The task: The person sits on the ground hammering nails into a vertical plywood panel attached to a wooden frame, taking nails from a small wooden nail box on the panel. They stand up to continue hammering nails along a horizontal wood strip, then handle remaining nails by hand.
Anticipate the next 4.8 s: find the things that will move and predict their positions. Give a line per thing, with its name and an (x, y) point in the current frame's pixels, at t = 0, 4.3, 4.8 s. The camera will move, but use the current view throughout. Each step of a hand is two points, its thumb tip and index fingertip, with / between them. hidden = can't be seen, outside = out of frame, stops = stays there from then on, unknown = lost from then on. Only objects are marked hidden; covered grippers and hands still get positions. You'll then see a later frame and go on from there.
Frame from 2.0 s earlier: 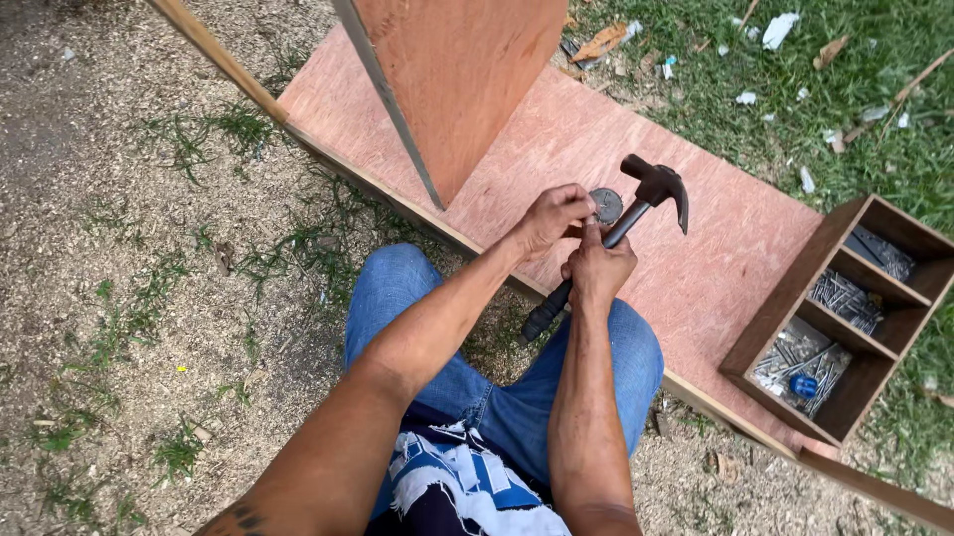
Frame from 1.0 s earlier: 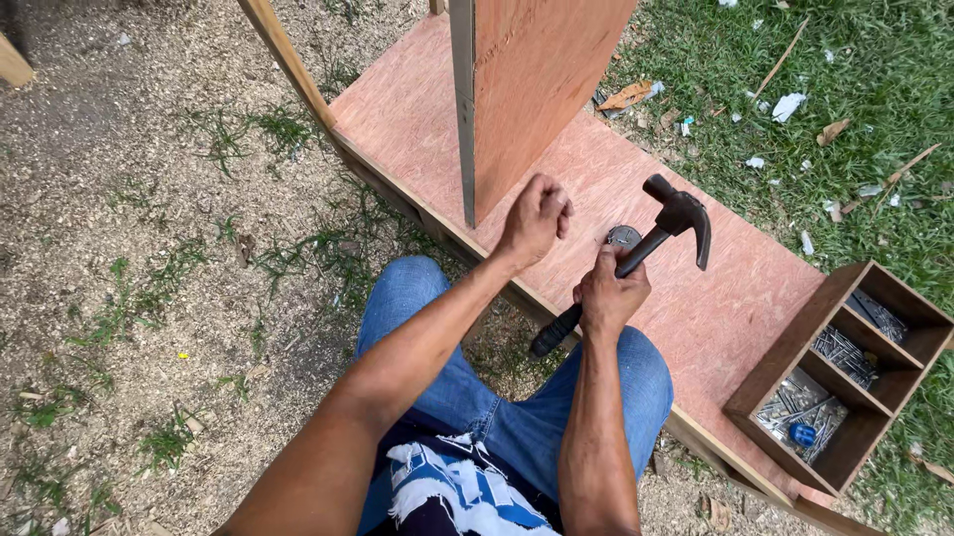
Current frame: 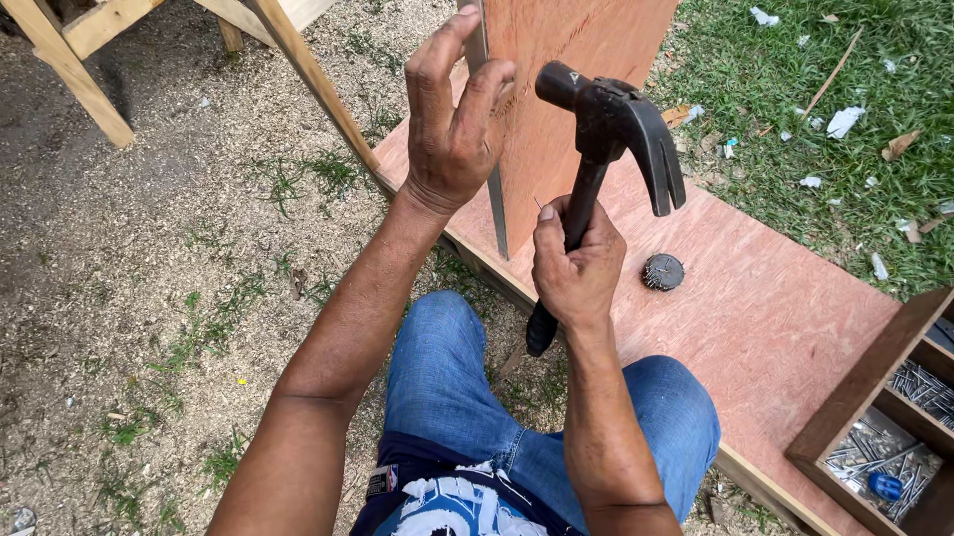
black claw hammer: (583, 197) (609, 206) (604, 221)
left hand: (504, 76)/(501, 65) (561, 11)/outside unknown

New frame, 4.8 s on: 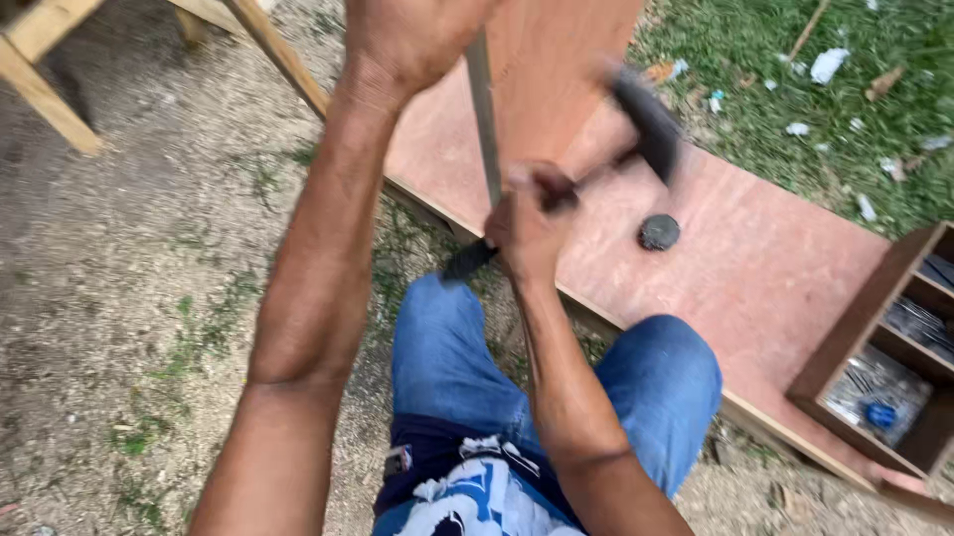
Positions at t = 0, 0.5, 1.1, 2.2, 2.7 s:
black claw hammer: (578, 185) (553, 157) (648, 66) (594, 95) (561, 91)
right hand: (520, 169)/(518, 179) (497, 175)/(498, 185) (567, 73)/(565, 99) (611, 93)/(533, 132) (588, 84)/(520, 138)

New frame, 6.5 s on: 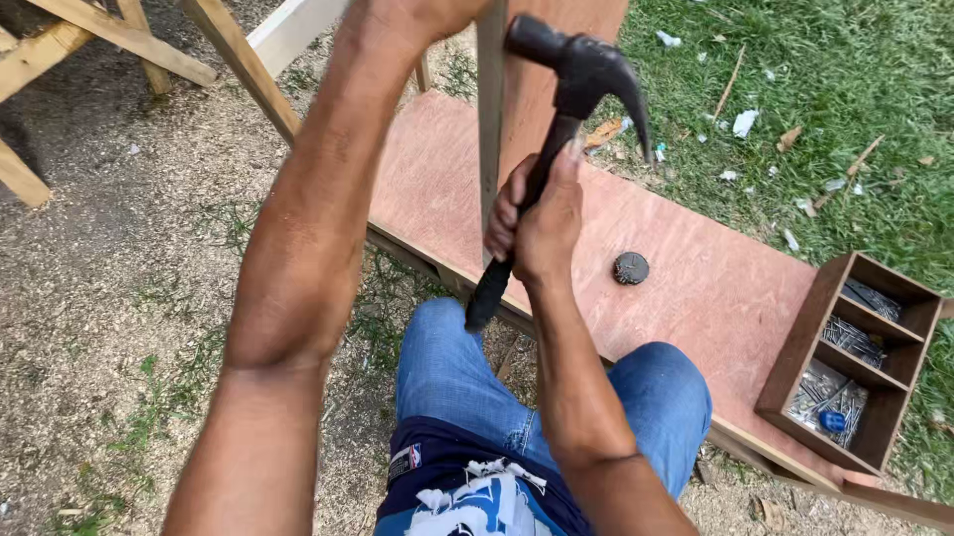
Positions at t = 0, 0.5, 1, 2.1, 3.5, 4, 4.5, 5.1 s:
black claw hammer: (550, 155) (631, 168) (644, 254) (658, 390) (609, 57) (637, 56) (641, 73) (467, 47)
right hand: (609, 166)/(547, 208) (660, 174)/(581, 196) (681, 255)/(612, 278) (673, 380)/(636, 400) (656, 58)/(550, 116) (669, 78)/(560, 119) (675, 93)/(568, 136) (469, 60)/(500, 79)

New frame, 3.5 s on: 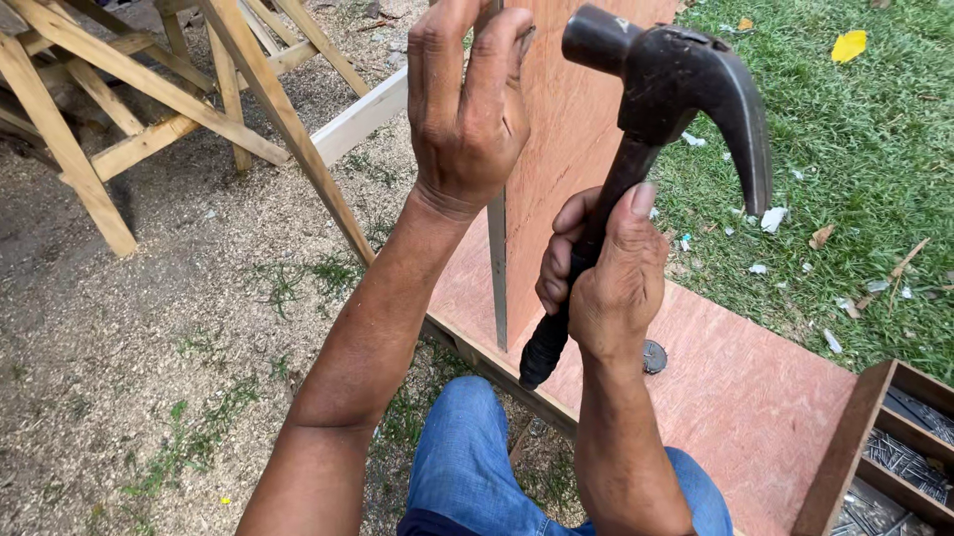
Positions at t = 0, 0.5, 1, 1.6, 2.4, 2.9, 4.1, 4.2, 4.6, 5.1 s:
black claw hammer: (619, 186) (644, 185) (648, 197) (504, 176) (658, 187) (722, 218) (726, 230) (595, 161) (575, 155) (740, 405)
left hand: (525, 27)/(516, 7) (513, 42)/(515, 21) (519, 50)/(504, 12) (563, 81)/(511, 72) (567, 59)/(517, 64) (558, 58)/(512, 67) (560, 62)/(520, 65) (560, 64)/(523, 67) (560, 67)/(522, 74) (648, 318)/(647, 311)
right hand: (656, 191)/(571, 226) (669, 205)/(580, 228) (676, 216)/(588, 242) (504, 187)/(530, 198) (717, 219)/(616, 239) (746, 232)/(632, 235) (713, 222)/(601, 212) (670, 196)/(574, 209) (629, 157)/(551, 197) (774, 391)/(712, 404)

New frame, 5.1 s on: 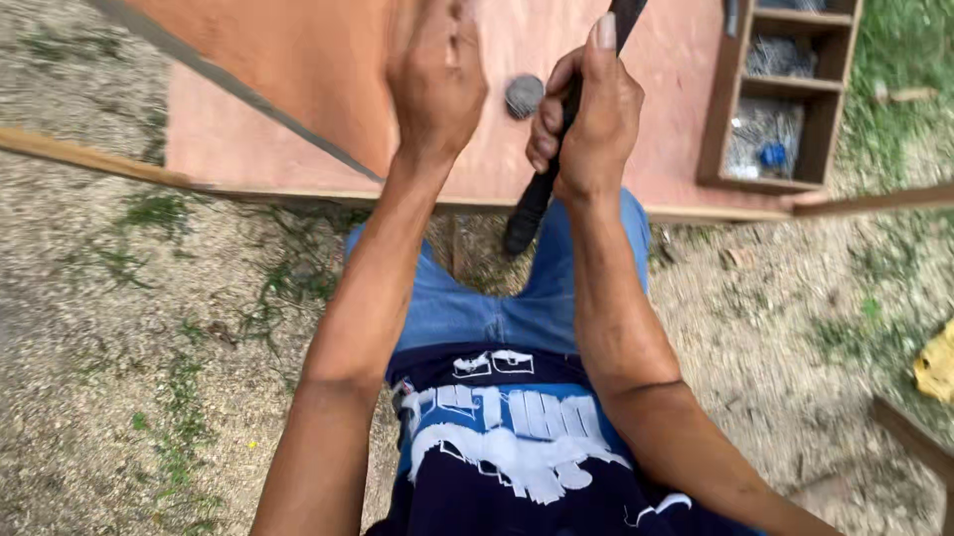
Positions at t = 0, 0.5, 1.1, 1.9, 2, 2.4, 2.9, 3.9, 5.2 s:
black claw hammer: (589, 74) (599, 177) (594, 179) (548, 66) (538, 57) (483, 40) outside outside outside
small steel nail: hidden hidden hidden (485, 89) (474, 86) (415, 105) (374, 80) outside outside
left hand: (468, 26)/(464, 19) (522, 129)/(519, 108) (504, 106)/(501, 108) (472, 92)/(479, 96) (464, 94)/(467, 97) (413, 124)/(418, 124) (370, 109)/(368, 93) (15, 10)/outside outside
right hand: (615, 33)/(564, 92) (589, 156)/(584, 184) (568, 169)/(577, 186) (495, 88)/(495, 84) (484, 87)/(485, 84) (416, 84)/(419, 95) (351, 17)/(362, 34) (262, 73)/(311, 104) (152, 106)/(185, 123)

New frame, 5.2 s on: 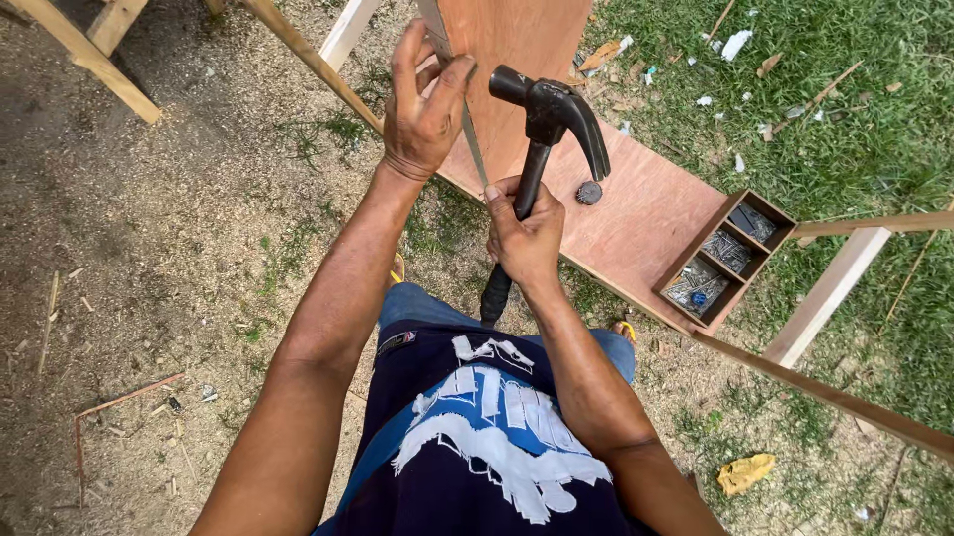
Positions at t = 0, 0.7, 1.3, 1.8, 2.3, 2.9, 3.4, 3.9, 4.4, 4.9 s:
black claw hammer: (531, 176) (506, 168) (549, 190) (553, 206) (491, 166) (547, 208) (498, 168) (572, 145) (582, 136) (559, 140)
small steel nail: hidden hidden hidden hidden hidden hidden hidden (511, 142) (513, 118) (354, 7)
left hand: (464, 71)/(467, 53) (466, 78)/(468, 59) (467, 78)/(466, 55) (483, 24)/(456, 21) (477, 28)/(445, 38) (479, 24)/(447, 30) (485, 27)/(457, 22) (493, 153)/(494, 123) (498, 134)/(500, 117) (350, 16)/(350, 9)
right hand: (494, 193)/(496, 198) (481, 177)/(485, 181) (500, 192)/(502, 195) (492, 183)/(494, 185) (474, 171)/(475, 173) (482, 174)/(481, 175) (461, 173)/(462, 180) (532, 137)/(522, 144) (534, 121)/(523, 130) (506, 142)/(510, 151)

